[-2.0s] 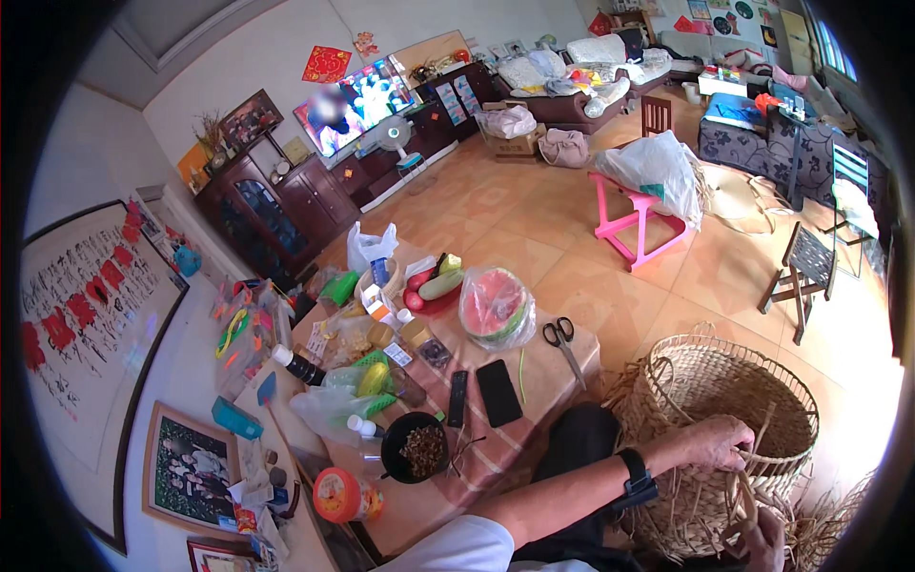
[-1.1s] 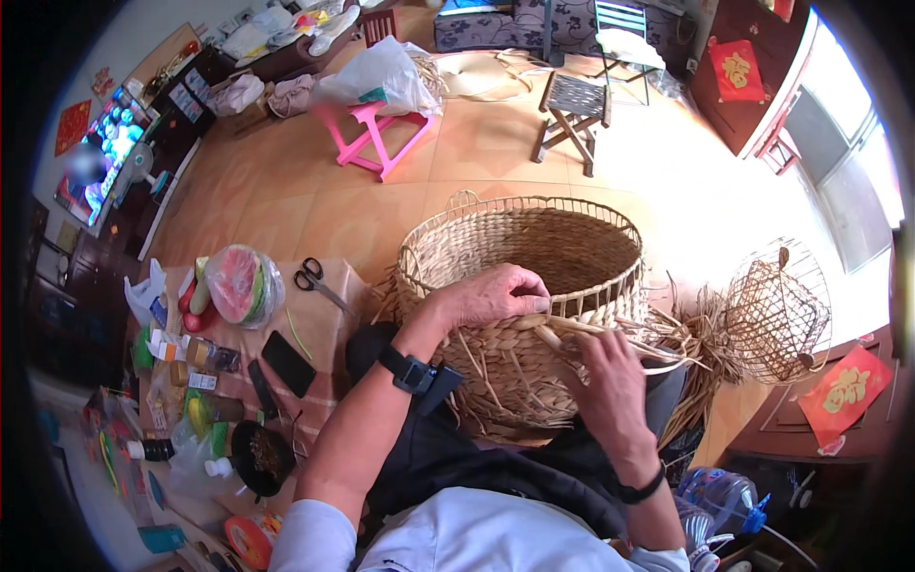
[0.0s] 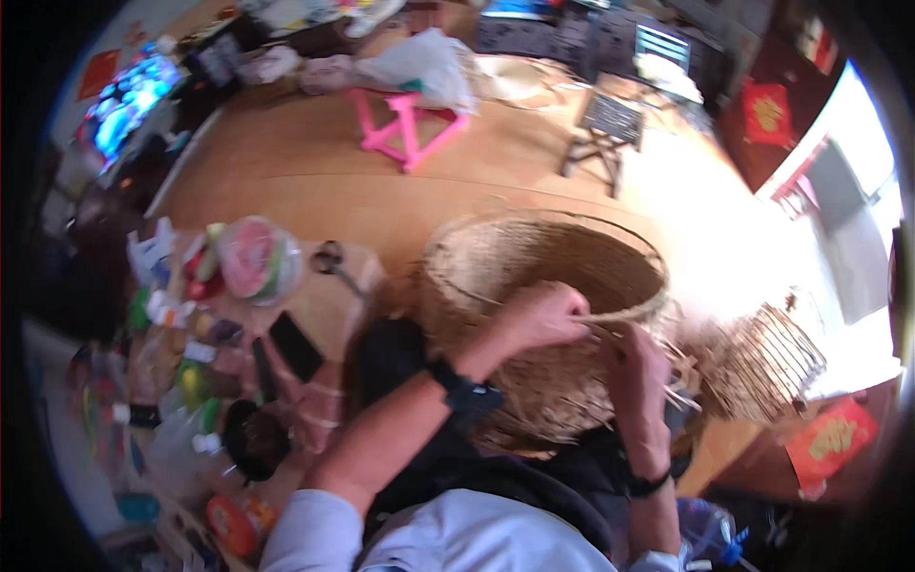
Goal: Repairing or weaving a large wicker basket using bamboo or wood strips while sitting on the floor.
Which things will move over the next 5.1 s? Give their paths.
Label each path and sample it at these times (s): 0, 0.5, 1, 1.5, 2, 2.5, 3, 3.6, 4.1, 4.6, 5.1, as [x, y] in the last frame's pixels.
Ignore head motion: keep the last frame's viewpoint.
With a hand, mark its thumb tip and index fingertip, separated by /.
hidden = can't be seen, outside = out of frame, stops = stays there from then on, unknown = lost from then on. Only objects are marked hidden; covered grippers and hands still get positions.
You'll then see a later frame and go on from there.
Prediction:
large woven wicker basket: [546, 322] [563, 315] [566, 313] [560, 310] [559, 312] [558, 313] [559, 315] [558, 321] [558, 322] [576, 321] [562, 325]
left hand: [592, 335]/[581, 328] [599, 321]/[596, 324] [594, 320]/[597, 324] [597, 292]/[586, 294] [600, 264]/[594, 264] [611, 331]/[606, 315] [603, 333]/[601, 321] [611, 313]/[579, 329] [614, 323]/[581, 334] [603, 347]/[606, 324] [593, 313]/[592, 325]
right hand: [611, 346]/[617, 334] [612, 343]/[614, 329] [620, 346]/[625, 338] [621, 340]/[627, 338] [626, 269]/[629, 282] [671, 297]/[668, 280] [626, 351]/[631, 346] [601, 382]/[602, 369] [611, 353]/[613, 335] [629, 380]/[632, 379] [619, 368]/[627, 364]

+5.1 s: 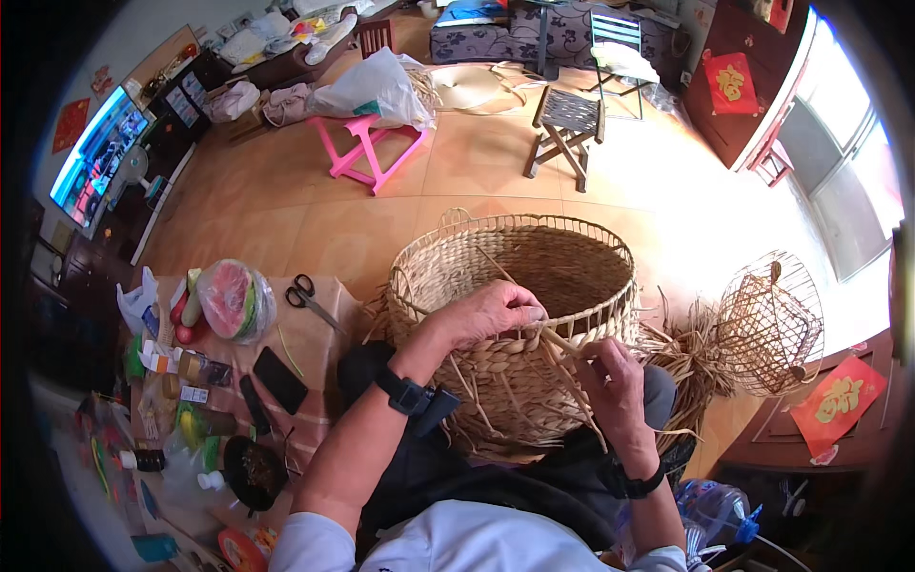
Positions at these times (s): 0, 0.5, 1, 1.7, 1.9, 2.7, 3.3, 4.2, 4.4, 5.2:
large woven wicker basket: [512, 329] [512, 325] [512, 316] [508, 322] [511, 319] [481, 335] [556, 327] [570, 323] [561, 322] [518, 317]
left hand: [541, 313]/[544, 324] [551, 313]/[555, 315] [568, 315]/[555, 319] [556, 331]/[558, 313] [556, 333]/[553, 317] [546, 305]/[537, 319] [520, 338]/[520, 326] [517, 335]/[502, 311] [506, 333]/[495, 312] [530, 301]/[532, 315]
right hand: [577, 364]/[584, 358] [571, 339]/[573, 331] [579, 338]/[584, 330] [586, 373]/[586, 369] [617, 378]/[619, 375] [704, 356]/[705, 362] [666, 439]/[667, 440] [620, 452]/[629, 448] [619, 448]/[625, 448] [577, 439]/[579, 437]

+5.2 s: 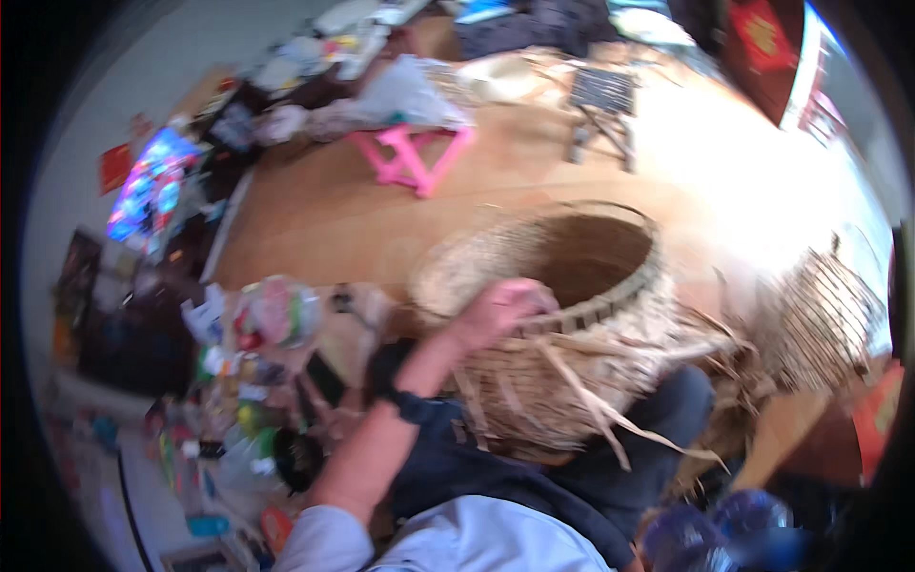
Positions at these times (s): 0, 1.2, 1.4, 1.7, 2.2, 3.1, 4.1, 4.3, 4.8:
large woven wicker basket: [543, 317] [554, 312] [554, 310] [539, 311] [544, 312] [549, 315] [553, 317] [551, 317] [563, 324]
dried straw strip: hidden hidden hidden [660, 342] [610, 315] [614, 311] hidden hidden hidden
left hand: [554, 301]/[561, 315] [595, 328]/[599, 310] [595, 326]/[599, 311] [585, 328]/[593, 313] [592, 329]/[598, 319] [590, 325]/[593, 311] [589, 329]/[596, 314] [585, 329]/[591, 310] [600, 337]/[602, 319]
right hand: [635, 443]/[638, 441] [627, 346]/[626, 337] [648, 345]/[646, 334] [648, 342]/[642, 329] [613, 332]/[612, 316] [614, 327]/[616, 321] [660, 330]/[662, 319] [649, 344]/[651, 333] [682, 340]/[685, 327]

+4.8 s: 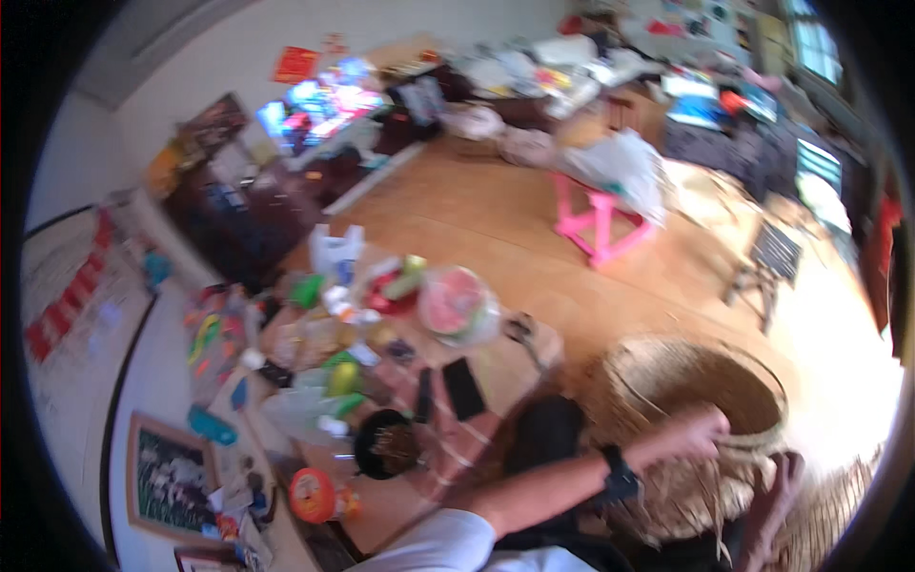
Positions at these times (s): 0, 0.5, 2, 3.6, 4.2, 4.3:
left hand: [709, 451]/[714, 438] [702, 442]/[705, 435] [708, 440]/[707, 436] [704, 431]/[691, 415] [673, 445]/[668, 427] [675, 447]/[670, 427]
right hand: [760, 471]/[767, 462] [695, 483]/[709, 466] [727, 450]/[734, 448] [737, 440]/[746, 438] [711, 444]/[722, 442] [712, 443]/[721, 441]

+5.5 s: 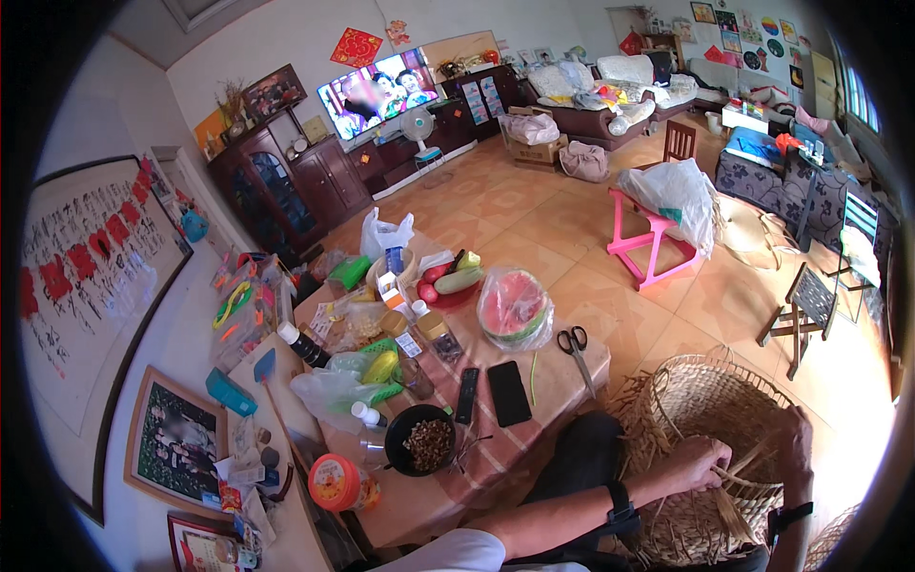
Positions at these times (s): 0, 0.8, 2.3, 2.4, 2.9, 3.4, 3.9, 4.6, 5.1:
large woven wicker basket: [713, 458] [722, 460] [722, 456] [721, 456] [723, 458] [722, 459] [712, 459] [735, 475] [738, 476]
left hand: [715, 484]/[715, 469] [731, 481]/[733, 471] [722, 492]/[726, 477] [724, 492]/[727, 477] [723, 493]/[725, 478] [718, 493]/[721, 479] [734, 466]/[709, 477] [697, 474]/[699, 464] [696, 471]/[699, 460]
right hand: [784, 420]/[781, 428] [730, 499]/[738, 497] [721, 507]/[732, 502] [719, 507]/[730, 503] [720, 536]/[732, 514] [764, 548]/[763, 542] [795, 550]/[790, 557] outside outside

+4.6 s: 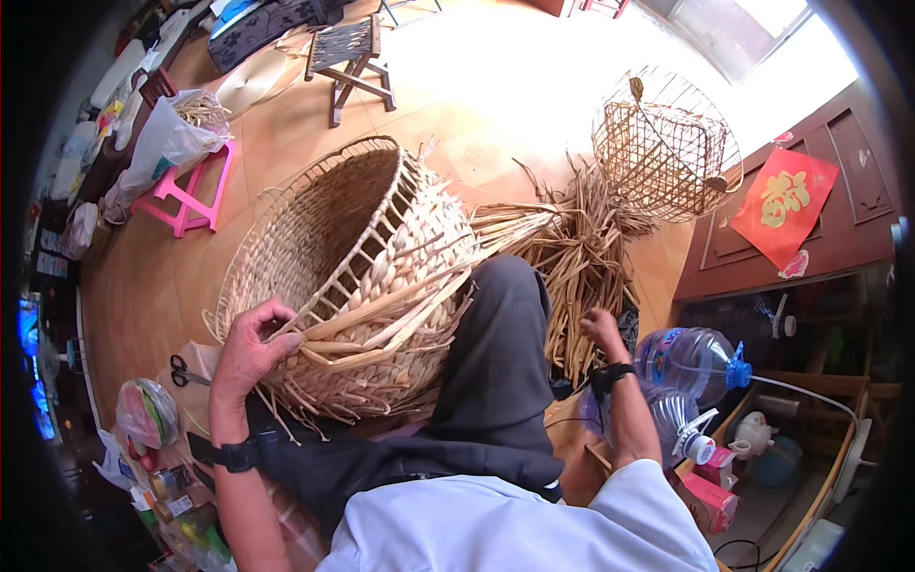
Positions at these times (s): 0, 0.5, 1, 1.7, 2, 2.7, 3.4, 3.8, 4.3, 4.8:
large woven wicker basket: [347, 279] [359, 269] [320, 291] [318, 289] [311, 292] [308, 293] [305, 291] [309, 290] stops
dried straw strip: hidden [558, 327] hidden hidden hidden [478, 193] [346, 296] [345, 294] [401, 291] [357, 282]
left hand: [301, 341]/[295, 331] [299, 340]/[293, 328] [326, 330]/[322, 312] [335, 326]/[331, 306] [336, 327]/[333, 302] [336, 316]/[338, 300] [348, 308]/[352, 289] stops
right hand: [580, 321]/[581, 321] [547, 344]/[551, 332] [494, 298]/[496, 287] [532, 257]/[530, 244] [535, 238]/[530, 225] [483, 231]/[469, 217] [366, 310]/[339, 298] [366, 307]/[346, 297] [368, 325]/[348, 314] [369, 306]/[354, 300]

